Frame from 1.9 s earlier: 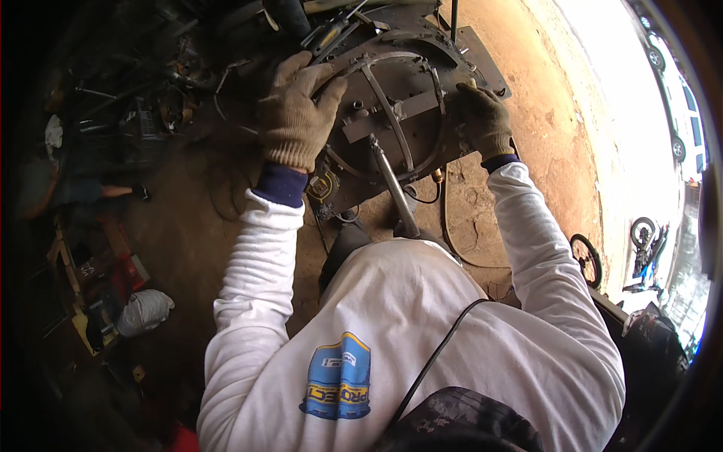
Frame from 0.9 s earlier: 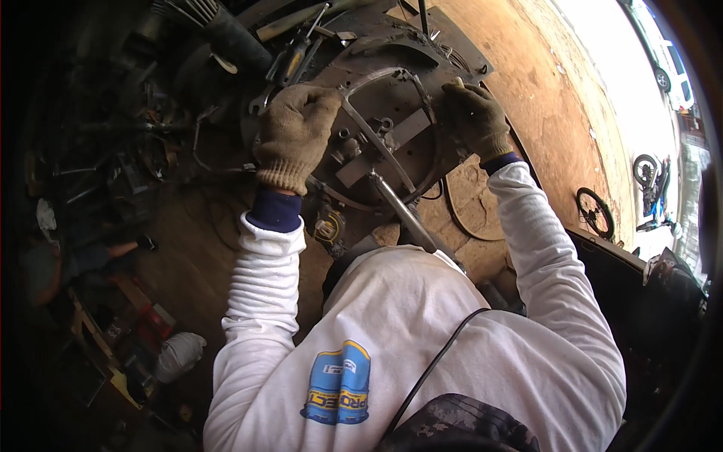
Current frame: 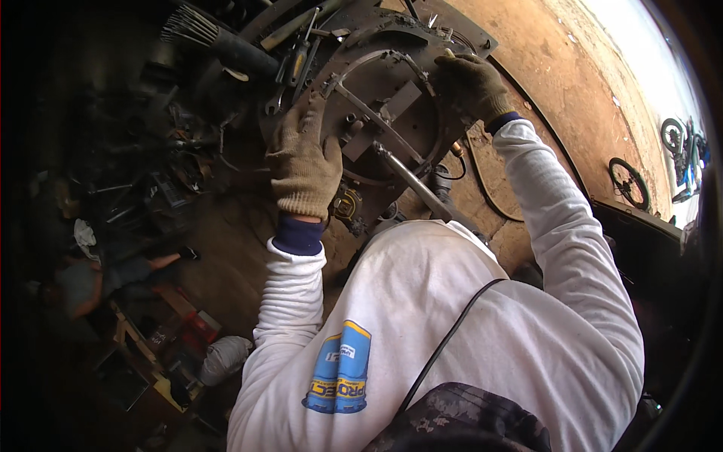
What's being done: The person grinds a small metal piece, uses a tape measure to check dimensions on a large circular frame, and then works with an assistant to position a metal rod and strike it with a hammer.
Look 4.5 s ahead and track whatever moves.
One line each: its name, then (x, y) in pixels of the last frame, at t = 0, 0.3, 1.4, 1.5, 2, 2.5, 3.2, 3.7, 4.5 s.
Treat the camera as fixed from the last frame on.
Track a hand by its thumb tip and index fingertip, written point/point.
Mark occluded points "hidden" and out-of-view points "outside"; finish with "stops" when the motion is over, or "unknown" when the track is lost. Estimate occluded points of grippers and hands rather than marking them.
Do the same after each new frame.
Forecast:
yellow and black tape measure: (346, 205) (346, 205) (346, 205) (346, 205) (346, 205) (346, 205) (346, 205) (346, 205) (316, 197)
small white chalk piece: (448, 53) (446, 51) (431, 48) (429, 47) (427, 49) (431, 48) (431, 46) (430, 47) hidden
left hand: (326, 135)/(317, 101) (312, 134)/(297, 102) (355, 200)/(306, 188) (358, 201)/(308, 188) (358, 200)/(309, 188) (360, 199)/(311, 190) (360, 199)/(312, 189) (361, 200)/(314, 190) (336, 199)/(304, 176)
right hand: (447, 77)/(437, 61) (443, 72)/(435, 57) (428, 76)/(422, 57) (428, 76)/(421, 57) (427, 77)/(421, 56) (427, 77)/(422, 58) (427, 73)/(422, 56) (426, 73)/(423, 57) (461, 79)/(455, 66)

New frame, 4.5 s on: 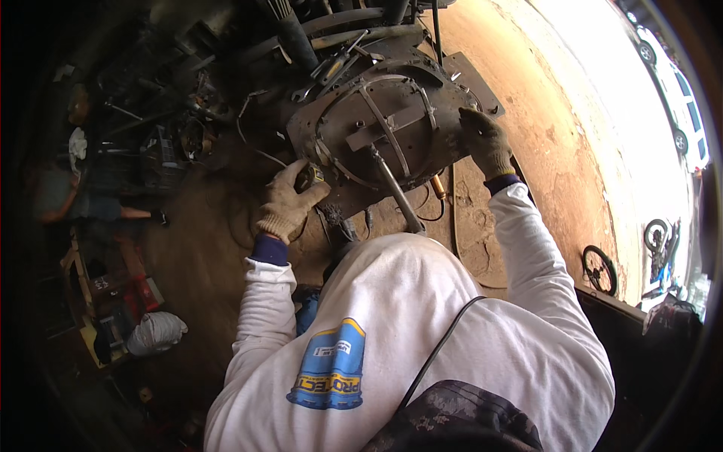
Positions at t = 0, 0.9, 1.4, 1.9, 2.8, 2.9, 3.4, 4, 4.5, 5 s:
yellow and black tape measure: (310, 177) (331, 101) (320, 99) (321, 98) (321, 98) (321, 98) (320, 98) (269, 178) (253, 136) (276, 93)
left hand: (325, 189)/(304, 161) (332, 117)/(340, 87) (323, 126)/(325, 104) (339, 201)/(349, 191) (334, 203)/(342, 192) (330, 181)/(338, 167) (319, 109)/(330, 77) (271, 205)/(301, 172) (251, 141)/(267, 136) (281, 91)/(279, 84)
right hand: (463, 125)/(461, 113) (409, 211)/(419, 190) (377, 214)/(373, 193) (346, 208)/(346, 187) (338, 209)/(338, 181) (345, 210)/(346, 186) (347, 210)/(335, 198) (280, 191)/(295, 184) (285, 198)/(295, 191) (293, 189)/(312, 174)

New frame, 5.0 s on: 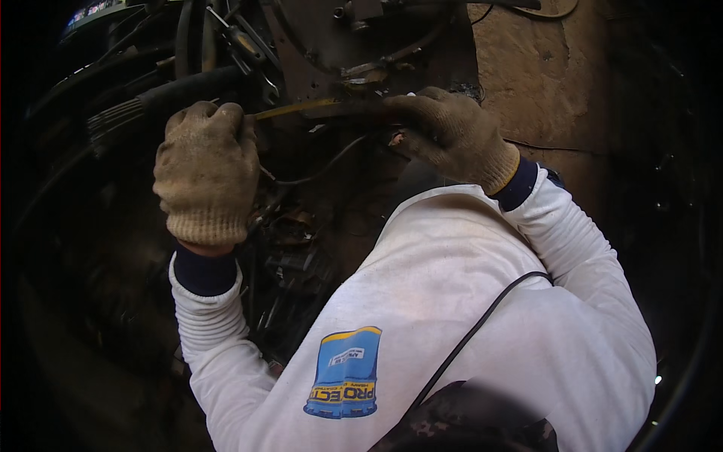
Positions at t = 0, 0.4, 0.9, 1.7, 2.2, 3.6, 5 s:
yellow and black tape measure: (239, 124) (258, 96) hidden hidden hidden hidden (246, 99)
small white chalk piece: (411, 95) (404, 97) (399, 113) (371, 100) (360, 98) (338, 78) (345, 75)
left hand: (241, 118)/(232, 119) (251, 105)/(248, 95) (266, 67)/(266, 46) (226, 63)/(230, 26) (234, 77)/(237, 40) (226, 64)/(231, 30) (241, 93)/(224, 91)
right hand: (399, 140)/(387, 104) (398, 133)/(383, 104) (397, 122)/(394, 105) (372, 109)/(368, 89) (364, 107)/(362, 96) (343, 88)/(346, 81) (348, 89)/(350, 79)

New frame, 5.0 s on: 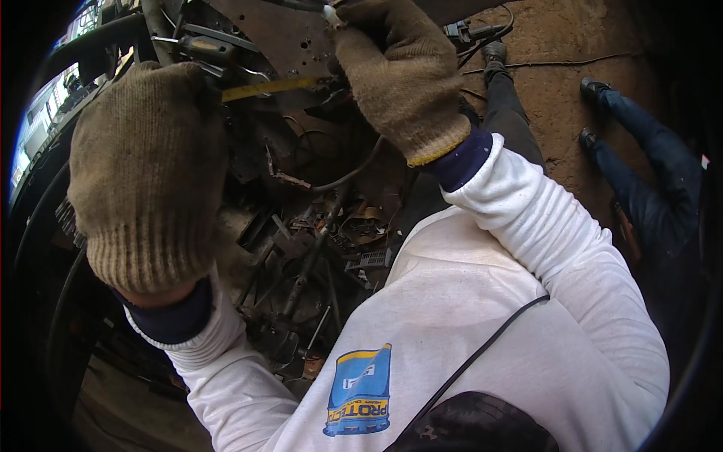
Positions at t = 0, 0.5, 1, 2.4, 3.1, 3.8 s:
yellow and black tape measure: (206, 99) (202, 110) (205, 105) (202, 101) (241, 172) (258, 96)
small white chalk piece: (331, 15) (328, 19) (333, 16) (331, 15) (419, 56) (469, 73)
left hand: (198, 96)/(180, 105) (198, 102)/(180, 108) (196, 104)/(182, 109) (186, 116)/(179, 106) (253, 165)/(263, 157) (292, 91)/(247, 53)
right hand: (344, 31)/(341, 16) (345, 33)/(342, 18) (342, 29)/(341, 17) (339, 28)/(335, 15) (447, 87)/(430, 56) (499, 100)/(479, 80)

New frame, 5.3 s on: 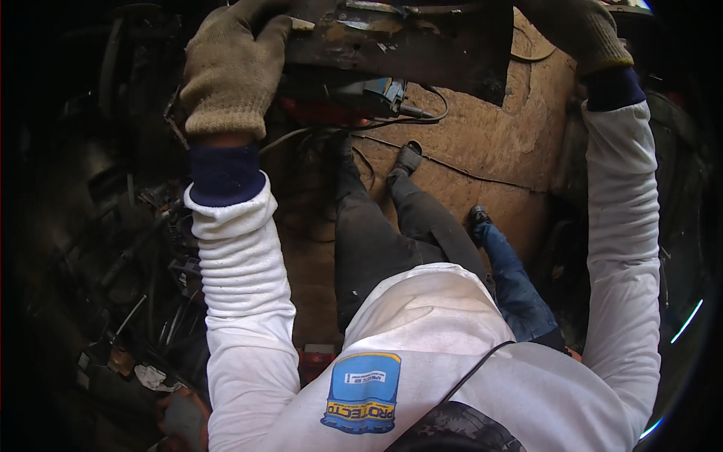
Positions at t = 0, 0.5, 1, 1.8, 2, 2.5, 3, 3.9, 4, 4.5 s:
ball-peen hammer with steel handle: hidden outside (502, 70) (500, 100) (493, 102) (486, 104) (484, 114) (457, 71) stops
left hand: (286, 20)/(277, 7) (337, 119)/(324, 94) outside outside outside outside (349, 33)/(336, 33) (362, 8)/(355, 5) stops
right hand: outside (516, 19)/(514, 0) (520, 119)/(514, 123) (490, 148)/(497, 134) (484, 153)/(494, 138) (478, 156)/(491, 140) (478, 139)/(467, 126) (457, 114)/(461, 63) (457, 113)/(460, 61) (448, 109)/(463, 49)

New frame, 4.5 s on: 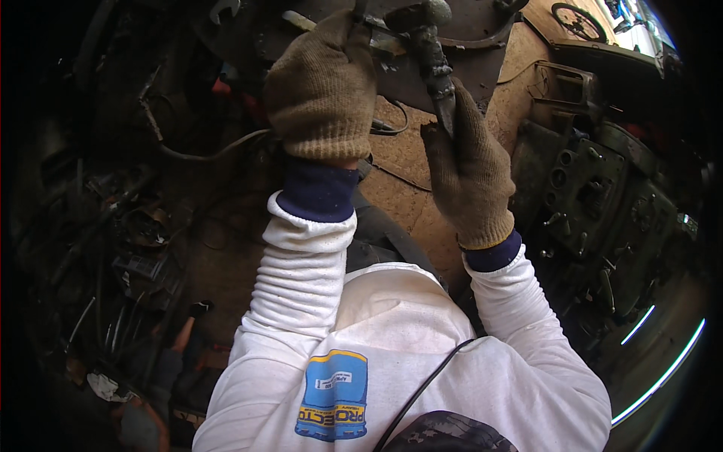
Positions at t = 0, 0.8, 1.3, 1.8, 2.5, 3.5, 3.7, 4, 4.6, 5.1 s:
ball-peen hammer with steel handle: (442, 93) (438, 91) (449, 78) (466, 48) (470, 37) (483, 53) stops
left hand: (370, 24)/(358, 21) (370, 23)/(358, 19) (365, 26)/(355, 19) (366, 33)/(357, 26) (303, 102)/(289, 66) (319, 114)/(269, 88) (331, 110)/(284, 88) (328, 114)/(276, 88) (393, 233)/(370, 237) (460, 221)/(439, 230)
right hand: (427, 131)/(454, 80) (432, 126)/(443, 82) (440, 114)/(455, 74) (475, 78)/(470, 63) (494, 94)/(530, 67) outside outside outside outside outside

